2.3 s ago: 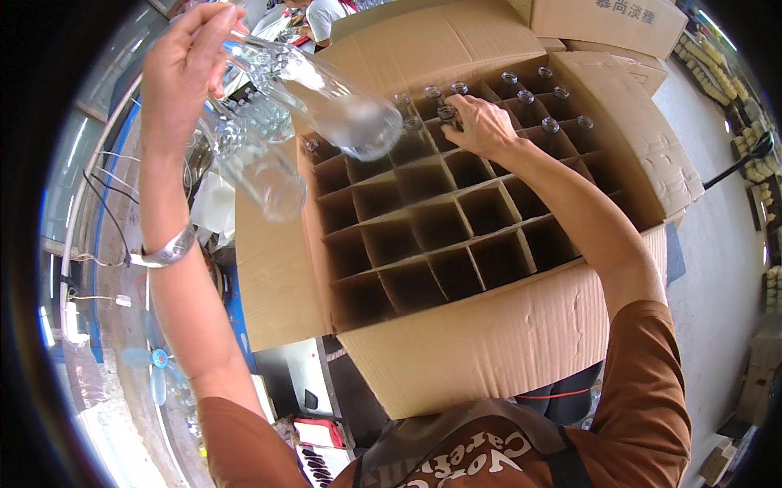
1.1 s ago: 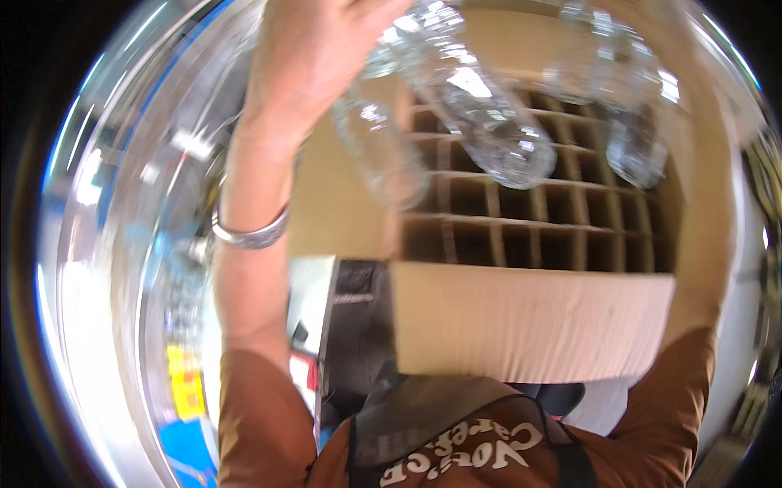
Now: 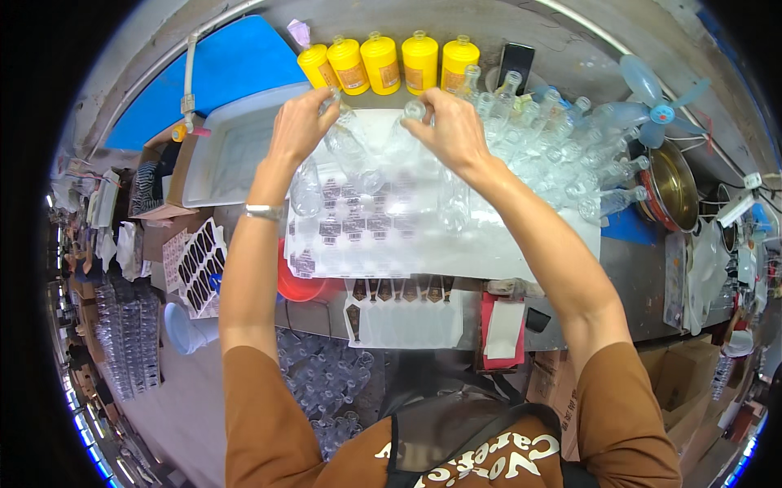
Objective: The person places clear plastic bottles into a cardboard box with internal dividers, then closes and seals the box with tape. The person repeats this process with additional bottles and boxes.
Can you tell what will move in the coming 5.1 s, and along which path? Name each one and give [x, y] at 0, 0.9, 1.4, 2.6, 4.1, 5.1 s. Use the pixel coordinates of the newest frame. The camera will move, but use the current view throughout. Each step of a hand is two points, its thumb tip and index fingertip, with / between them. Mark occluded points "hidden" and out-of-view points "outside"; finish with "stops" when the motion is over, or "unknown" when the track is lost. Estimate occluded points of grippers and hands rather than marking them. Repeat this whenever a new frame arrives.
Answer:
bunch of clear bottles: [340, 165] [352, 122] [334, 123] [367, 111] hidden hidden
bunch of clear bottles: [437, 165] [422, 127] [417, 117] [417, 117] hidden hidden
left hand: [335, 106]/[330, 95] [365, 83]/[359, 70] [326, 88]/[313, 83] [331, 71]/[308, 73] [685, 441]/[698, 432] [699, 456]/[702, 449]
right hand: [408, 122]/[422, 104] [399, 89]/[419, 63] [417, 100]/[429, 77] [466, 197]/[474, 168] outside outside

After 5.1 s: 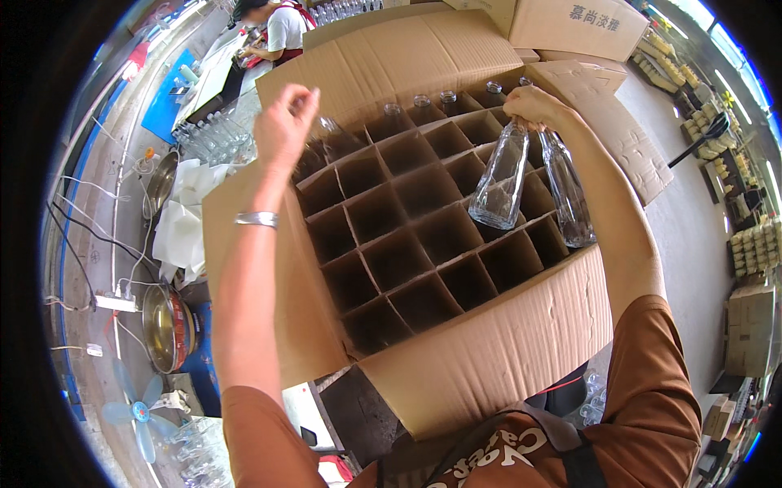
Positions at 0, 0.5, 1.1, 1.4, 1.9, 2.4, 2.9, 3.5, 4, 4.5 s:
bunch of clear bottles: [325, 142] [398, 165] [412, 179] [336, 141] outside outside outside outside outside outside
bunch of clear bottles: [532, 183] [530, 186] [538, 184] [545, 124] [276, 474] outside outside outside outside outside
left hand: [320, 89]/[309, 93] [402, 83]/[387, 92] [403, 102]/[389, 105] [297, 69]/[260, 76] outside outside outside outside outside outside
right hand: [508, 109]/[517, 120] [493, 112]/[507, 121] [508, 98]/[517, 96] [517, 16]/outside [206, 461]/[181, 447] outside outside outside outside outside

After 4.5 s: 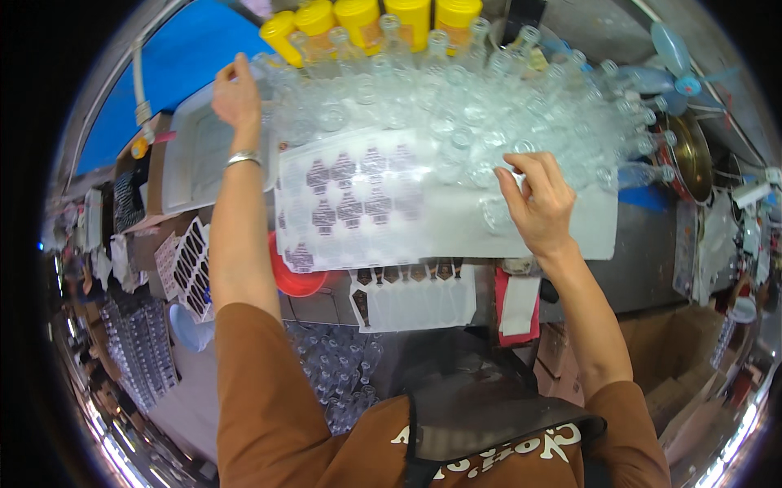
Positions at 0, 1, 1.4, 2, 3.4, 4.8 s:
bunch of clear bottles: [662, 439] [662, 439] [662, 439] [656, 451] [610, 395] [593, 223]
bunch of clear bottles: hidden hidden [647, 467] [652, 459] [697, 442] [625, 224]
left hand: [248, 54]/[238, 64] [641, 422]/[660, 409] [654, 468]/[671, 460] [650, 461]/[657, 461] [686, 381]/[697, 366] [635, 191]/[624, 165]
right hand: [501, 173]/[510, 162] [684, 435]/[696, 437] [645, 469]/[649, 474] [651, 462]/[653, 459] [728, 440]/[737, 431] [641, 217]/[668, 208]

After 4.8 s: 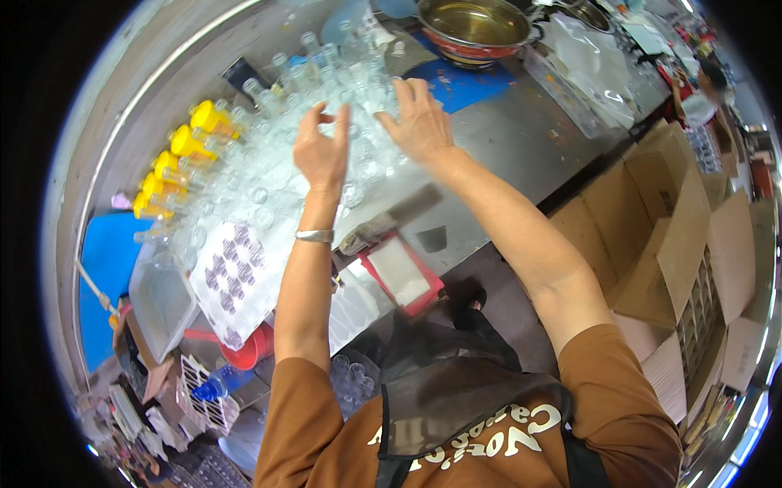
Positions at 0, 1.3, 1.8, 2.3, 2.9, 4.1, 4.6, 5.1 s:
cardboard box with dividers: [696, 317] [688, 335] [705, 386] [706, 365] [652, 368] outside outside [513, 469]
left hand: [346, 109]/[325, 104] [657, 273]/[651, 244] [662, 324]/[682, 304] [666, 274]/[664, 247] [640, 304]/[647, 272] outside [608, 487]/[625, 475] [559, 380]/[568, 354]
right hand: [380, 117]/[399, 83] [668, 383]/[678, 381] [692, 409]/[690, 402] [680, 407]/[678, 405] [584, 420]/[583, 407] outside outside [510, 448]/[506, 442]

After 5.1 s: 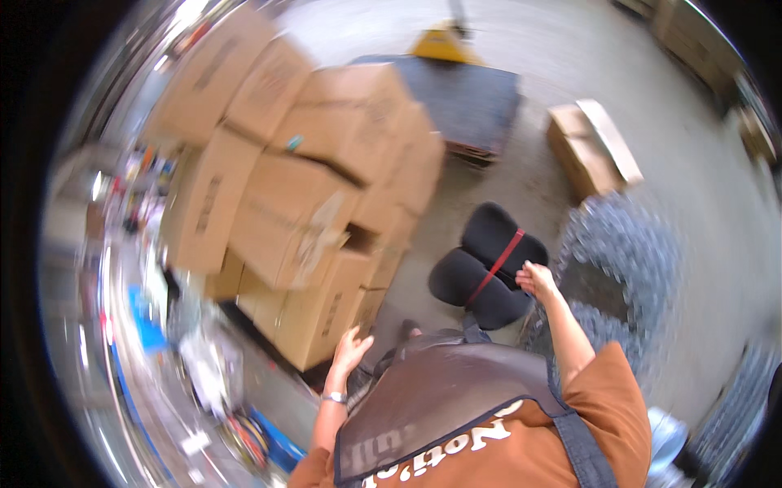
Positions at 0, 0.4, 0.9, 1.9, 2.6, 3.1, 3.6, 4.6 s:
taped cardboard box: [210, 73] [210, 73] [210, 73] [217, 83] [208, 126] [200, 144] [230, 180] [272, 225]
left hand: [373, 340]/[357, 327] [313, 349]/[304, 350] [241, 313]/[241, 315] [165, 114]/[164, 118] [137, 204]/[141, 203] [134, 220]/[143, 223] [169, 304]/[177, 305] [236, 354]/[248, 358]
right hand: [525, 260]/[522, 267] [399, 240]/[404, 246] [293, 199]/[298, 198] outside/[276, 0] [217, 119]/[222, 106] [239, 96]/[244, 98] [308, 120]/[314, 120] [308, 140]/[302, 138]

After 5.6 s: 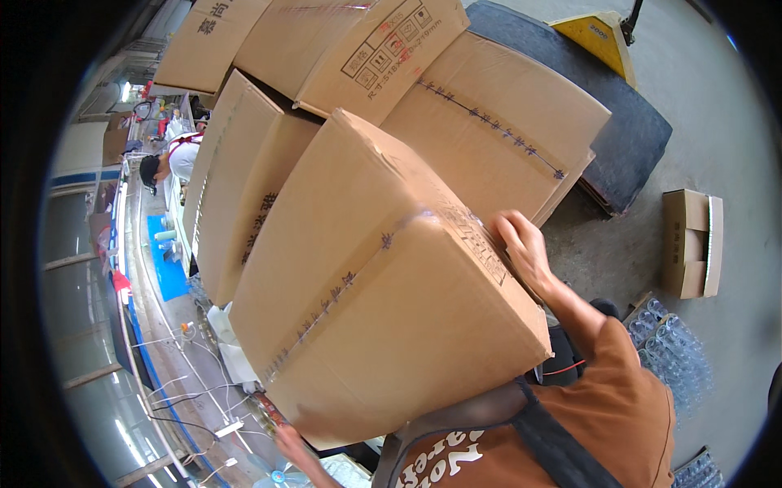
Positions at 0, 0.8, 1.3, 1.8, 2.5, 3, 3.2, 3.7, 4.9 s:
taped cardboard box: [379, 287] [343, 319] [358, 316] [356, 298] [331, 301] [303, 326] [296, 328] [282, 361] [284, 342]
small teal box cutter: [412, 169] [412, 169] [407, 169] [441, 159] [371, 183] [275, 342] [281, 335] [239, 354] [236, 334]
left hand: [276, 427]/[287, 430] [194, 292]/[204, 279] [249, 253]/[255, 270] [253, 232]/[258, 254] [230, 291]/[220, 274] [265, 372]/[266, 363] [266, 369]/[271, 362] [264, 372]/[266, 366] [248, 353]/[260, 348]
right hand: [500, 223]/[496, 220] [435, 297]/[453, 281] [407, 183]/[412, 159] [430, 168]/[437, 159] [382, 181]/[373, 166] [284, 334]/[272, 332] [290, 331]/[280, 326] [241, 352]/[238, 346] [241, 339]/[243, 325]

